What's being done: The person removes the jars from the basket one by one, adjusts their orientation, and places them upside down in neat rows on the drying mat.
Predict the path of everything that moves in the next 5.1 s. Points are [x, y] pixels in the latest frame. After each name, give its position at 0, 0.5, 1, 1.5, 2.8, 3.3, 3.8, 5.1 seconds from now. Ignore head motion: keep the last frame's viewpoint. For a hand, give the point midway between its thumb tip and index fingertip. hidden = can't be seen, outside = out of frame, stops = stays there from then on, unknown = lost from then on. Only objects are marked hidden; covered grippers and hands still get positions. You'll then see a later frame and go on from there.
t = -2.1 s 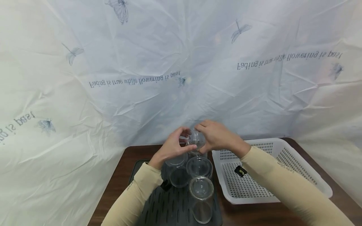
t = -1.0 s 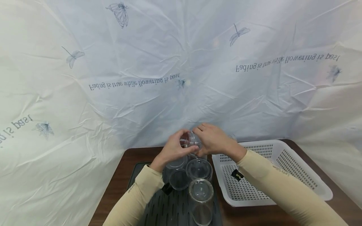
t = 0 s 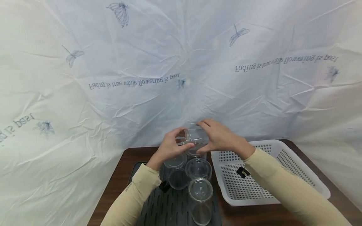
left hand: [193, 138] [190, 138] [187, 138] [186, 137] [185, 136] stops
right hand: [198, 139] [204, 135] [210, 130] [217, 128] [222, 130] stops

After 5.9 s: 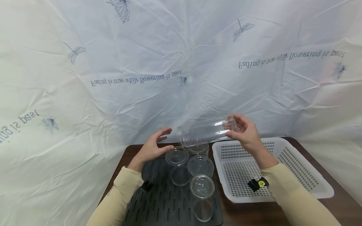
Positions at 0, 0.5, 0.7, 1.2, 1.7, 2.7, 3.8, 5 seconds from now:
clear plastic jar: [206, 131] [205, 134] [203, 136] [199, 144] [193, 148] [187, 160] [183, 170] [180, 180]
left hand: [173, 138] [168, 143] [166, 147] [165, 157] [166, 167] [166, 175] [166, 178] [166, 179]
right hand: [229, 126] [226, 126] [224, 128] [219, 132] [211, 137] [197, 147] [185, 161] [178, 173]

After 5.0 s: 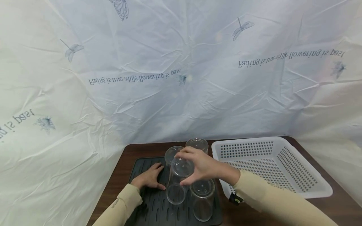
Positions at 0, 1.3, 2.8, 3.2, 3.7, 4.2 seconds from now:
clear plastic jar: [179, 180] [178, 186] [181, 188] stops
right hand: [178, 172] [174, 178] [173, 180] stops

